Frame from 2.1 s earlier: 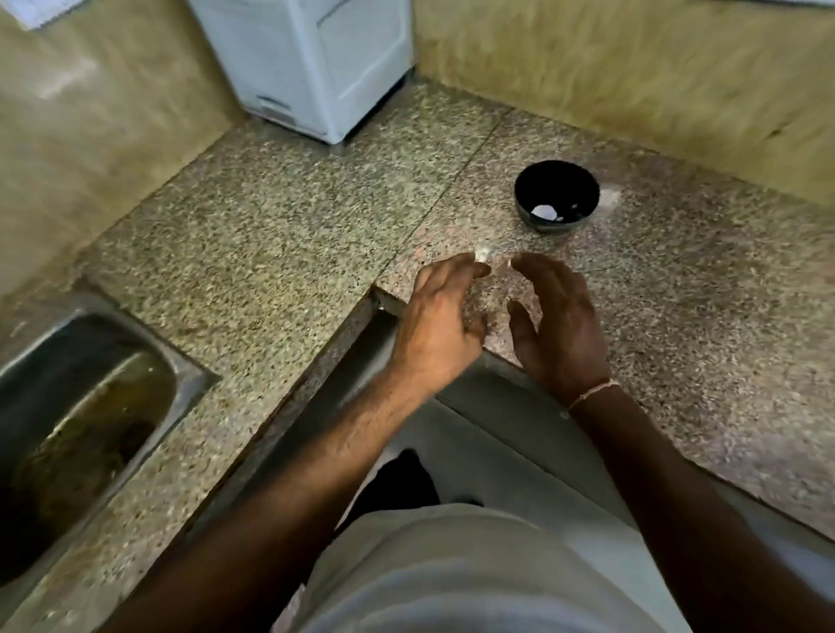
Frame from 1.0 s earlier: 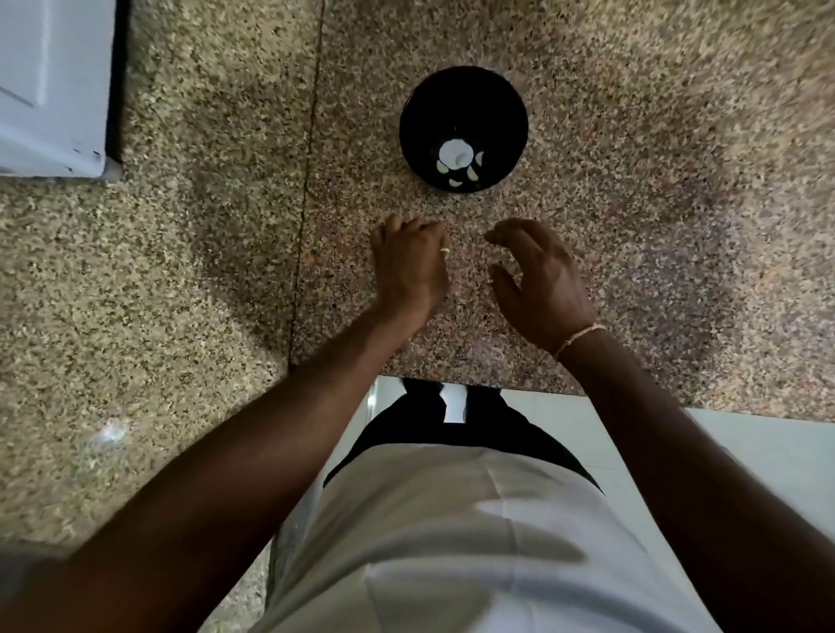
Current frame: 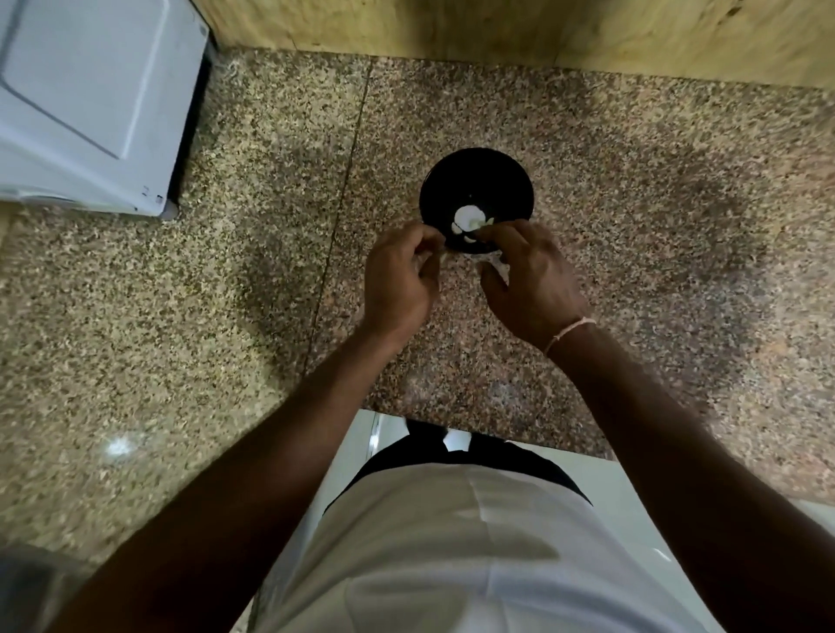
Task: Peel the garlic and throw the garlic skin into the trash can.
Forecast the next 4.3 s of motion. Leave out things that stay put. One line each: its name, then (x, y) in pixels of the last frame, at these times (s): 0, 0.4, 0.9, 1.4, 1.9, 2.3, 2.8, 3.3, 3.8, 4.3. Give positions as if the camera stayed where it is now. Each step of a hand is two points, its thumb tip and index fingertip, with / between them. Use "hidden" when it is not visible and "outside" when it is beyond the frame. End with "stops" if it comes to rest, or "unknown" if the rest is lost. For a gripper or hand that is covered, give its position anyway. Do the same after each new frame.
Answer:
partial garlic bulb: hidden (410, 315) (421, 307) (476, 248) (592, 200) (594, 181) (599, 160) (613, 154) (612, 171) (610, 197)
left hand: (430, 261)/(434, 249) (382, 327)/(387, 313) (414, 317)/(410, 304) (465, 261)/(464, 245) (580, 223)/(561, 200) (574, 198)/(555, 157) (581, 189)/(569, 150) (599, 177)/(582, 138) (598, 196)/(575, 154) (598, 216)/(582, 182)
right hand: (484, 269)/(482, 239) (424, 328)/(424, 299) (428, 312)/(425, 300) (491, 255)/(503, 245) (621, 216)/(624, 180) (616, 202)/(617, 189) (600, 183)/(615, 173) (622, 169)/(629, 163) (618, 193)/(628, 187) (618, 209)/(621, 212)

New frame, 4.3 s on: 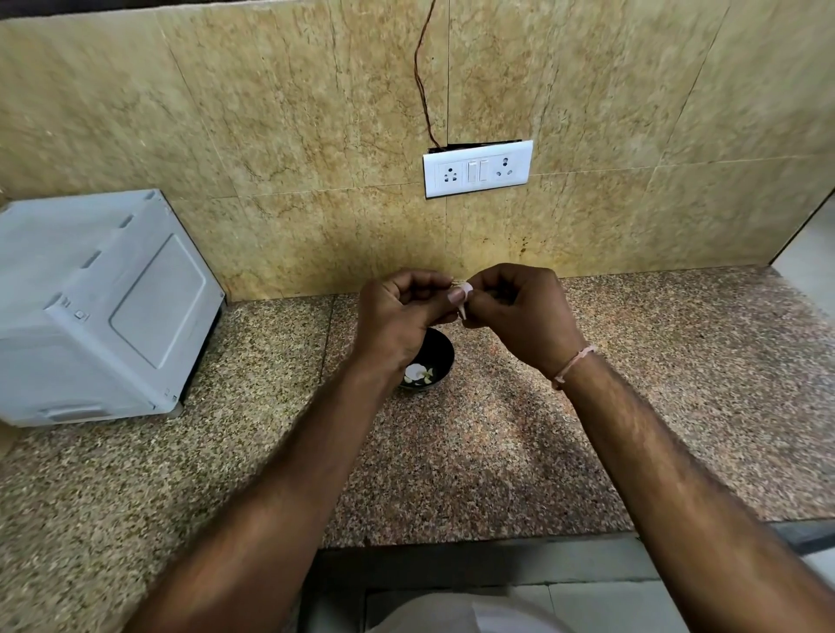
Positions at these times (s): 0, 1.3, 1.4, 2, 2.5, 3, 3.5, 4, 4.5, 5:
partial garlic bulb: (462, 290) (461, 294) (461, 293) (459, 338) (407, 415) (383, 452) hidden hidden hidden hidden
garlic clove: hidden hidden hidden hidden (432, 413) (419, 447) (429, 444) (428, 450) stops
left hand: (460, 297)/(450, 288) (468, 305)/(452, 290) (465, 304)/(452, 289) (458, 339)/(450, 332) (411, 421)/(402, 418) (389, 454)/(381, 451) (417, 457)/(414, 462) (426, 456)/(420, 474) stops
right hand: (467, 294)/(470, 297) (472, 305)/(468, 300) (472, 304)/(467, 299) (481, 332)/(470, 337) (438, 414)/(435, 420) (422, 447)/(424, 448) (432, 441)/(428, 437) (435, 447)/(433, 442) (434, 443)/(431, 445) (433, 435)/(432, 442)

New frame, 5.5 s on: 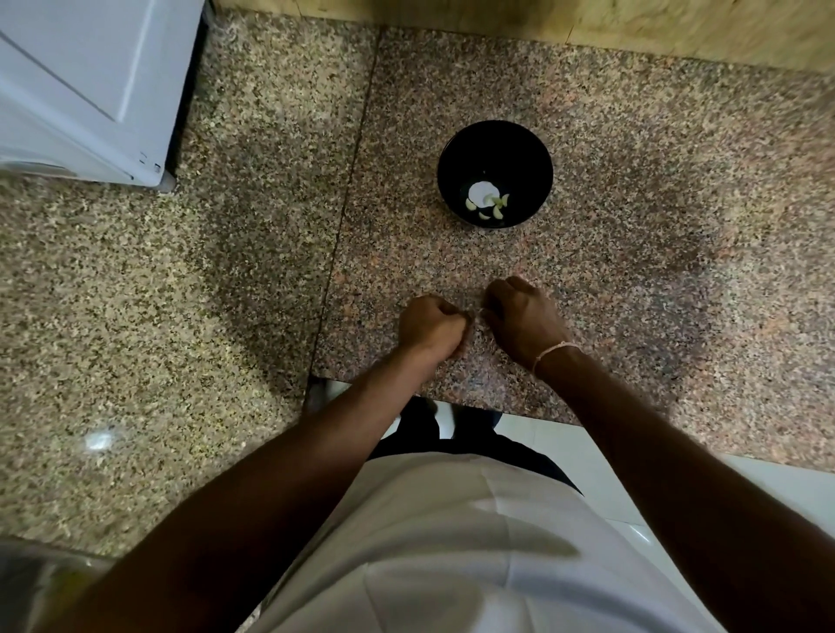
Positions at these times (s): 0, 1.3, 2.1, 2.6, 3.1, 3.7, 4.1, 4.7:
garlic clove: (470, 316) (484, 301) (483, 308) (493, 308) (491, 300) stops
left hand: (463, 321)/(466, 324) (475, 306)/(481, 310) (473, 309)/(474, 318) (484, 317)/(486, 311) (486, 307)/(488, 302) stops
right hand: (489, 305)/(491, 306) (499, 308)/(492, 296) (510, 305)/(506, 303) (505, 310)/(503, 310) stops

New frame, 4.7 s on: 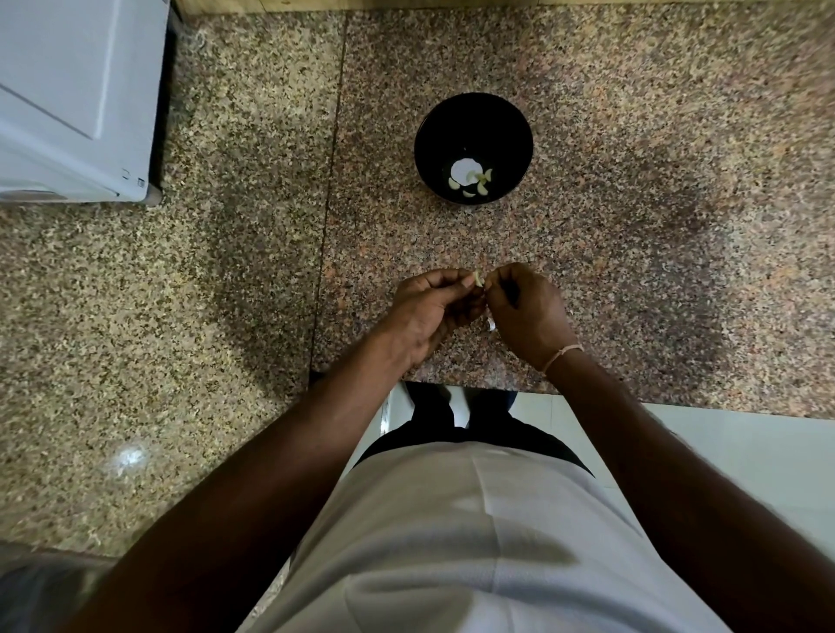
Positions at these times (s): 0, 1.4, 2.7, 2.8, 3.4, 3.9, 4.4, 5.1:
left hand: (471, 288)/(474, 281) (463, 285)/(469, 277) (477, 298)/(479, 291) stops
right hand: (493, 281)/(493, 291) (494, 288)/(496, 295) (488, 293)/(494, 281) (488, 294)/(493, 282) (484, 299)/(492, 278) (487, 295)/(492, 278) (490, 294)/(495, 270) (489, 297)/(496, 272)

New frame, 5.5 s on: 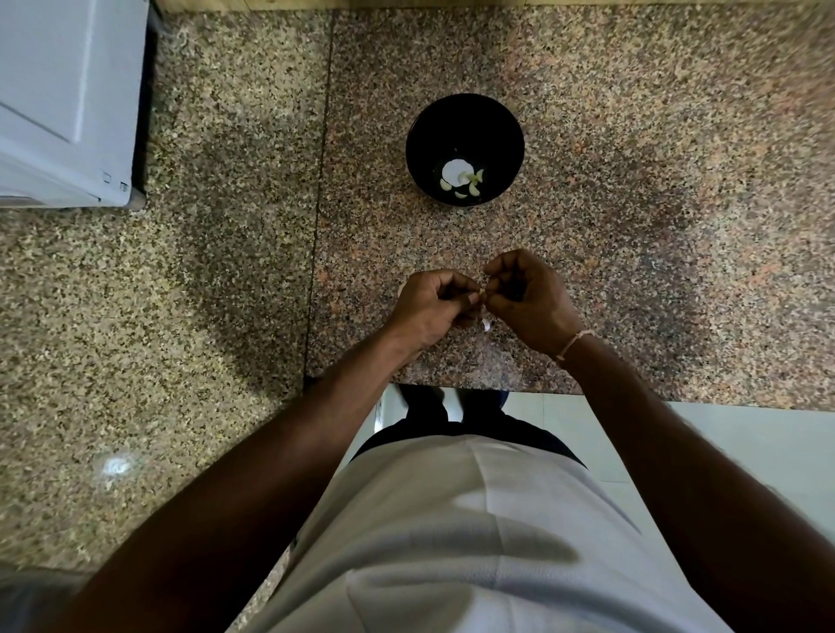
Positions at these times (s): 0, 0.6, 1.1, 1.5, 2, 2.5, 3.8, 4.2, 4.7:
garlic clove: (483, 290) (481, 282) (467, 261) (476, 277) (477, 281) (483, 270) (486, 286) stops
left hand: (472, 302)/(476, 295) (474, 291)/(476, 288) (465, 270)/(465, 267) (470, 289)/(465, 279) (471, 292)/(462, 281) (476, 275)/(459, 262) (474, 287)/(475, 283) (477, 291)/(477, 290) (477, 294)/(475, 294)
right hand: (486, 298)/(492, 274) (489, 290)/(489, 272) (492, 287)/(486, 275) (491, 282)/(485, 275) (484, 284)/(483, 275) (488, 270)/(488, 269) (491, 298)/(492, 287) (492, 296)/(492, 285) (496, 292)/(492, 280)

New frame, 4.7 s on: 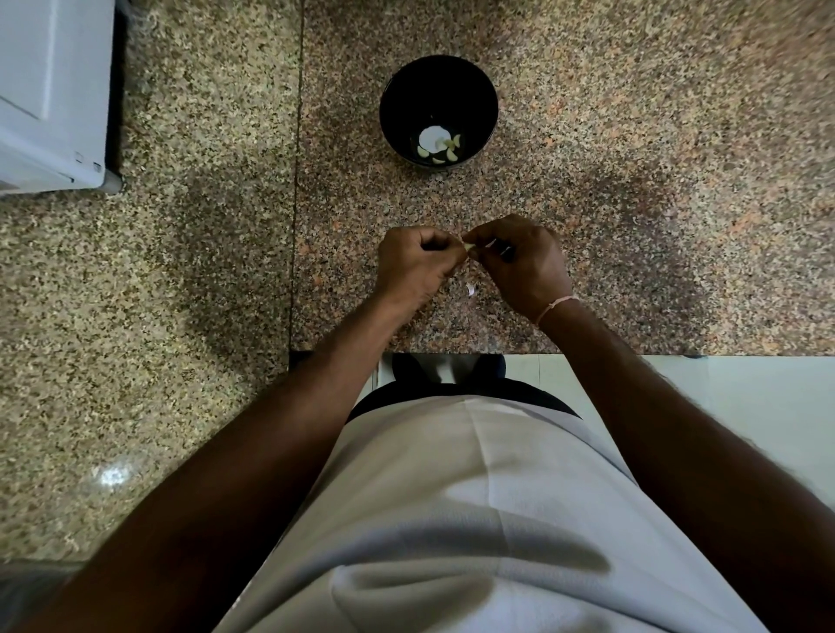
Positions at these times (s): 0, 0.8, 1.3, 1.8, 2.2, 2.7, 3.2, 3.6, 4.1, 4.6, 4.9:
garlic clove: (468, 245) (474, 242) (468, 246) (474, 235) (469, 235) (471, 237) (479, 240) (474, 239) (459, 239) (438, 228) (419, 219)
left hand: (458, 254)/(456, 254) (455, 258)/(448, 252) (459, 251)/(457, 246) (461, 242)/(460, 241) (462, 243)/(461, 238) (463, 244)/(462, 251) (450, 256)/(447, 247) (457, 249)/(454, 248) (446, 239)/(447, 239) (426, 228)/(427, 231) (403, 218)/(408, 213)
right hand: (477, 250)/(472, 239) (476, 250)/(479, 238) (470, 254)/(472, 241) (481, 242)/(479, 234) (475, 239)/(475, 231) (477, 244)/(475, 233) (478, 244)/(478, 237) (476, 238)/(477, 242) (470, 249)/(472, 239) (452, 231)/(449, 231) (441, 222)/(432, 216)

